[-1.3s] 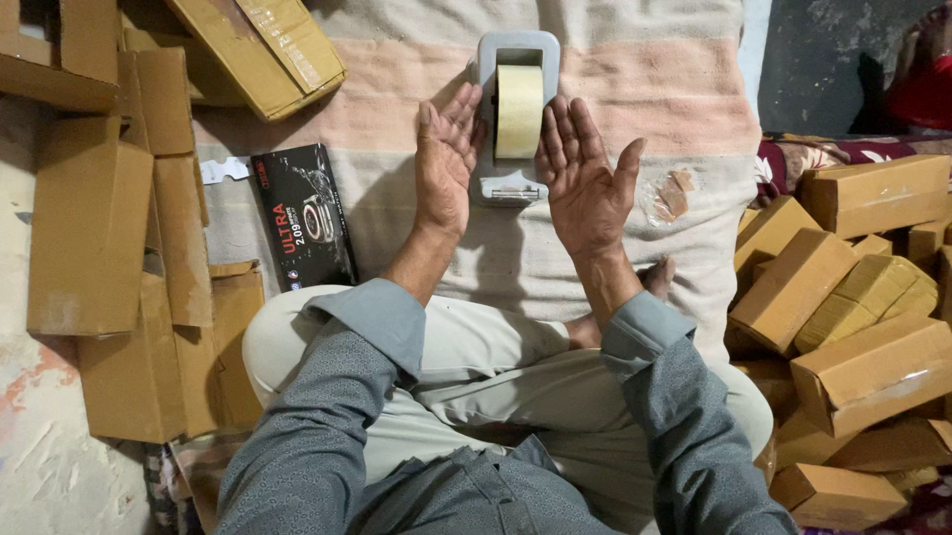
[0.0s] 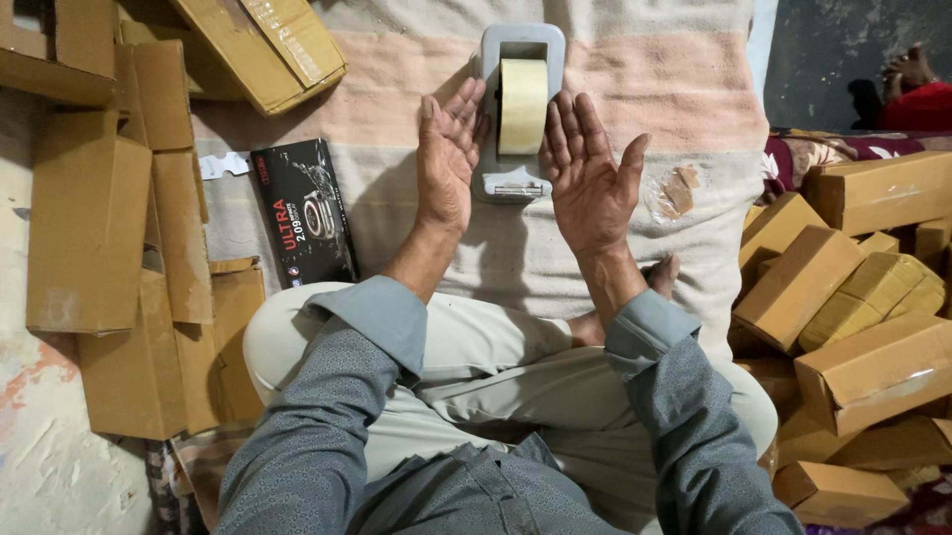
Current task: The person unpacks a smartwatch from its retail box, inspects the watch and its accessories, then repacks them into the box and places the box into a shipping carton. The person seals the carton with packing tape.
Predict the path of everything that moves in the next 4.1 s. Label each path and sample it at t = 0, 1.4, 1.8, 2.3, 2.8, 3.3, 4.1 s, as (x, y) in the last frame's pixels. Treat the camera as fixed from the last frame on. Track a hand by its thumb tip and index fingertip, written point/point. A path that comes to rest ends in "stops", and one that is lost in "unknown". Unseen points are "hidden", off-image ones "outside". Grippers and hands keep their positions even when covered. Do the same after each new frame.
grey tape dispenser with tape roll: (521, 114) (521, 114) (521, 114) (521, 114) (523, 116) (618, 116) (608, 135)
left hand: (426, 110)/(469, 80) (417, 109)/(455, 86) (372, 151)/(317, 114) (369, 174)/(289, 135) (490, 116)/(500, 87) (603, 118)/(568, 84) (367, 215)/(258, 183)

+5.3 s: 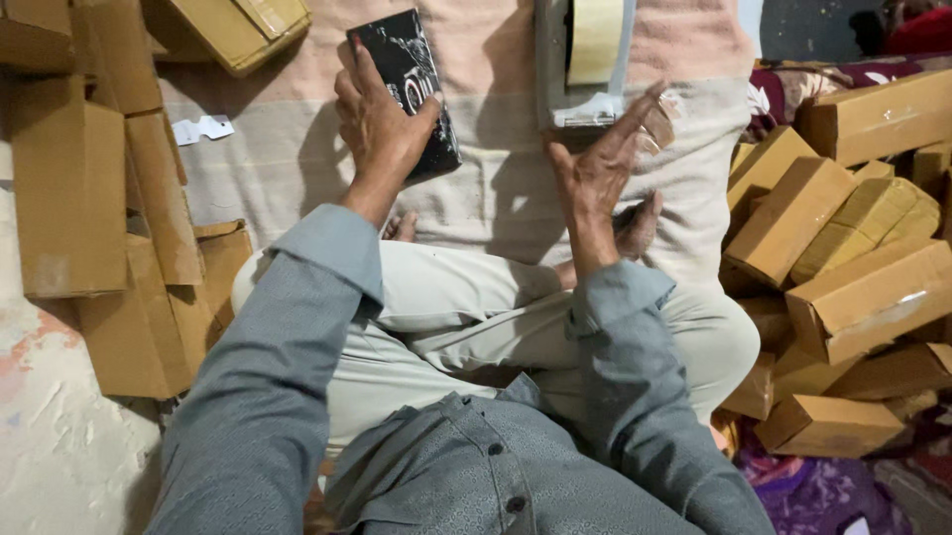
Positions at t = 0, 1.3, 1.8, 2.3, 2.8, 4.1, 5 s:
black smartwatch box sleeve: (406, 92) (438, 77) (445, 80) (459, 78) (445, 73) (291, 72) (322, 73)
white plastic box tray: hidden hidden hidden (493, 102) (485, 103) (442, 48) (471, 113)
orange watch strap: hidden hidden hidden (495, 107) (504, 113) (421, 93) (417, 94)
left hand: (434, 104)/(351, 47) (458, 74)/(442, 85) (460, 79)/(448, 96) (474, 84)/(459, 93) (463, 78)/(448, 72) (298, 11)/(298, 20) (400, 45)/(427, 57)
right hand: (539, 129)/(669, 84) (466, 119)/(457, 94) (480, 110)/(462, 100) (516, 116)/(484, 103) (526, 114)/(498, 108) (447, 119)/(474, 31) (516, 123)/(486, 113)

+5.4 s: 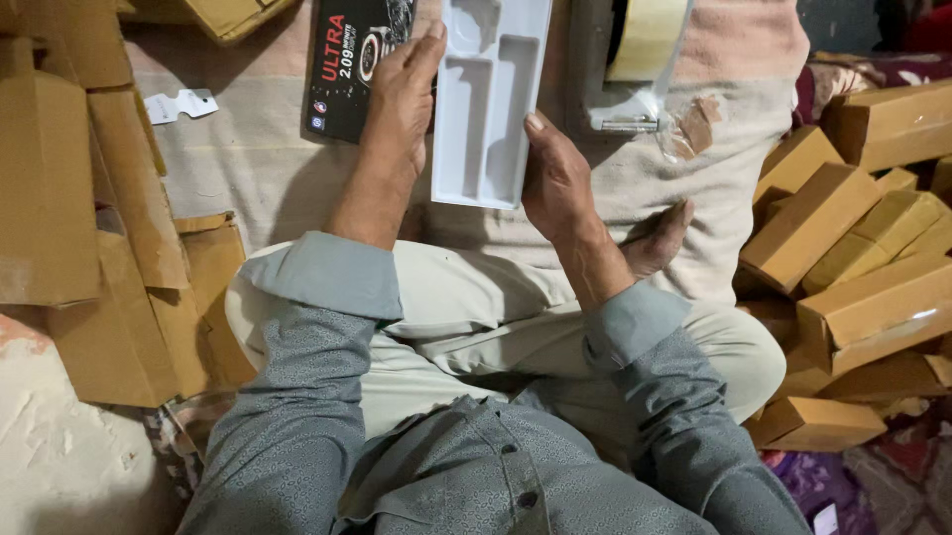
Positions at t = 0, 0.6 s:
white plastic box tray: (488, 98) (445, 85)
left hand: (440, 29)/(461, 49) (384, 6)/(406, 21)
right hand: (534, 118)/(499, 105) (505, 134)/(481, 128)

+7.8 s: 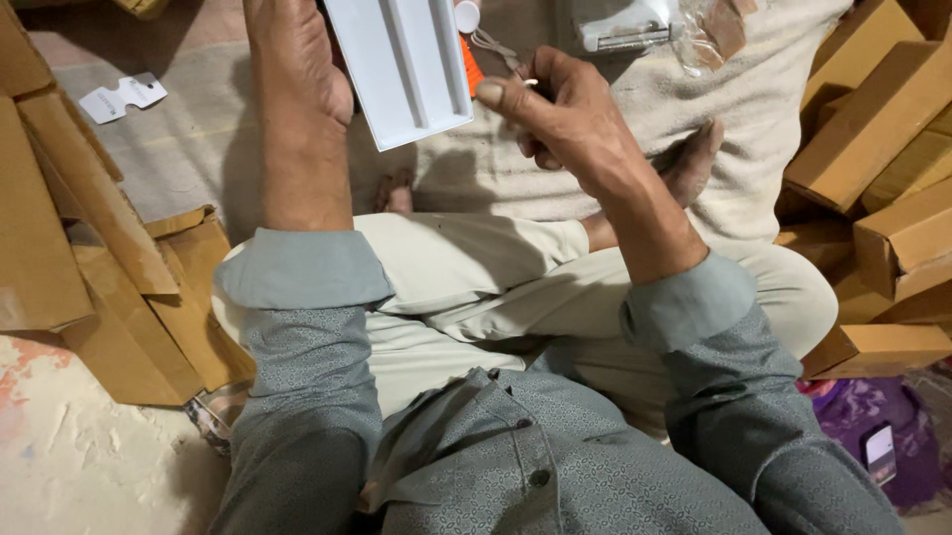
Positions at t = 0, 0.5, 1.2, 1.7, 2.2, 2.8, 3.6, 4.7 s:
smartwatch body: hidden (504, 81) (532, 28) (528, 66) (515, 67) (537, 45) (514, 62) (526, 116)
right hand: (498, 85)/(507, 95) (549, 54)/(491, 36) (530, 79)/outside (503, 75)/(521, 63) (504, 82)/(518, 73) (539, 70)/(530, 22) (516, 91)/outside (562, 51)/(504, 78)

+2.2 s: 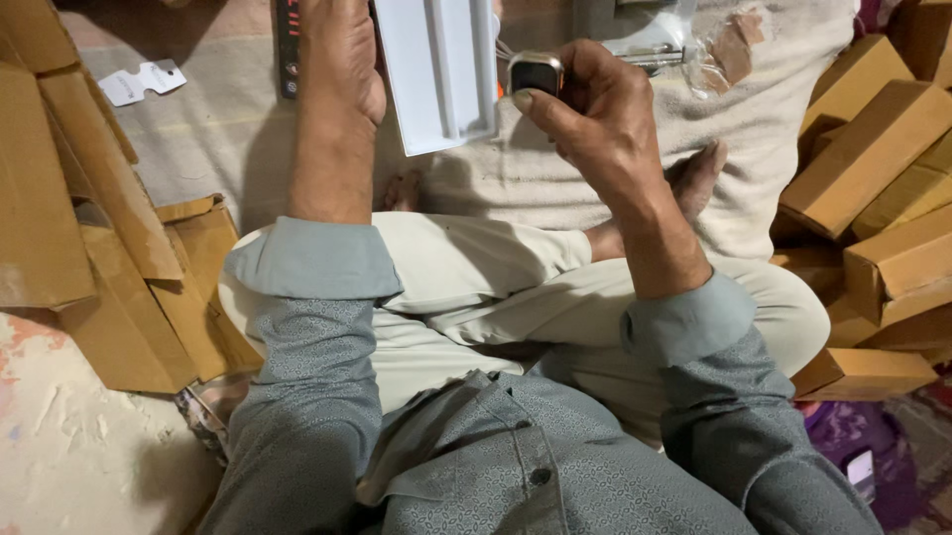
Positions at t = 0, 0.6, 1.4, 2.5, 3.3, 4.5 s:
white plastic box tray: (437, 53) (439, 52) (442, 49) (435, 47) (433, 39) (509, 84)
smartwatch body: (535, 76) (559, 56) (538, 70) (541, 124) (561, 80) (576, 54)
left hand: outside outside outside outside outside (488, 4)/(508, 29)
right hand: (524, 89)/(537, 82) (559, 79)/(554, 33) (538, 97)/outside (580, 63)/(522, 86) (638, 33)/(566, 39) (637, 32)/(577, 12)

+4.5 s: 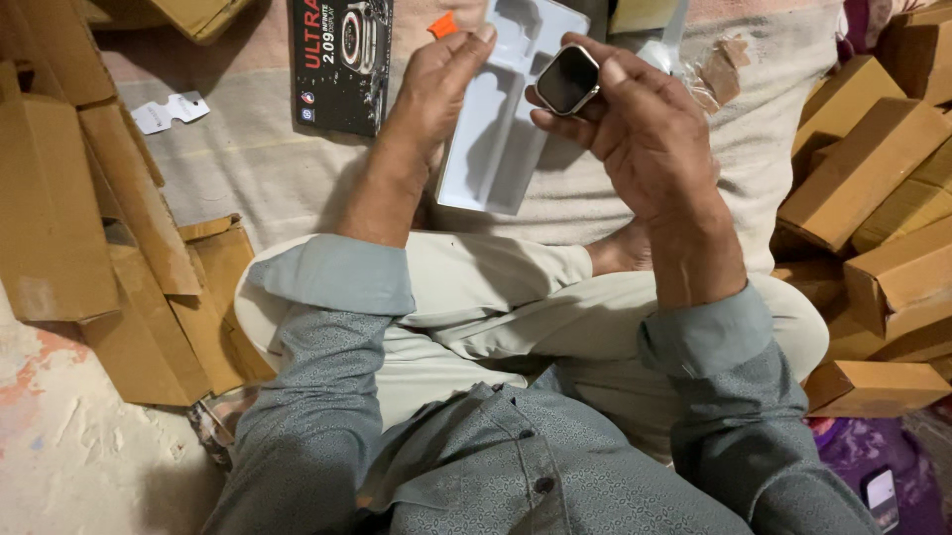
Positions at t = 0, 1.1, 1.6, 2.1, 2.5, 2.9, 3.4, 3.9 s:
white plastic box tray: (506, 107) (518, 125) (507, 113) (520, 109) (509, 111) (366, 49) (378, 54) (431, 45)
smartwatch body: (567, 80) (516, 38) (506, 24) (515, 27) (503, 24) hidden hidden hidden
white charging puck with cable: (499, 82) (499, 82) (499, 82) (499, 82) (499, 82) (499, 82) (498, 50) (431, 68)
left hand: (484, 34)/(504, 56) (487, 49)/(522, 53) (495, 54)/(514, 47) (493, 58)/(512, 56) (484, 49)/(493, 33) outside/(238, 0) (251, 2)/(249, 18) outside
right hand: (622, 59)/(567, 41) (529, 81)/(540, 37) (505, 116)/(509, 67) (555, 93)/(554, 49) (562, 89)/(539, 45) (529, 99)/(520, 80) (515, 74)/(521, 69) (459, 109)/(438, 93)

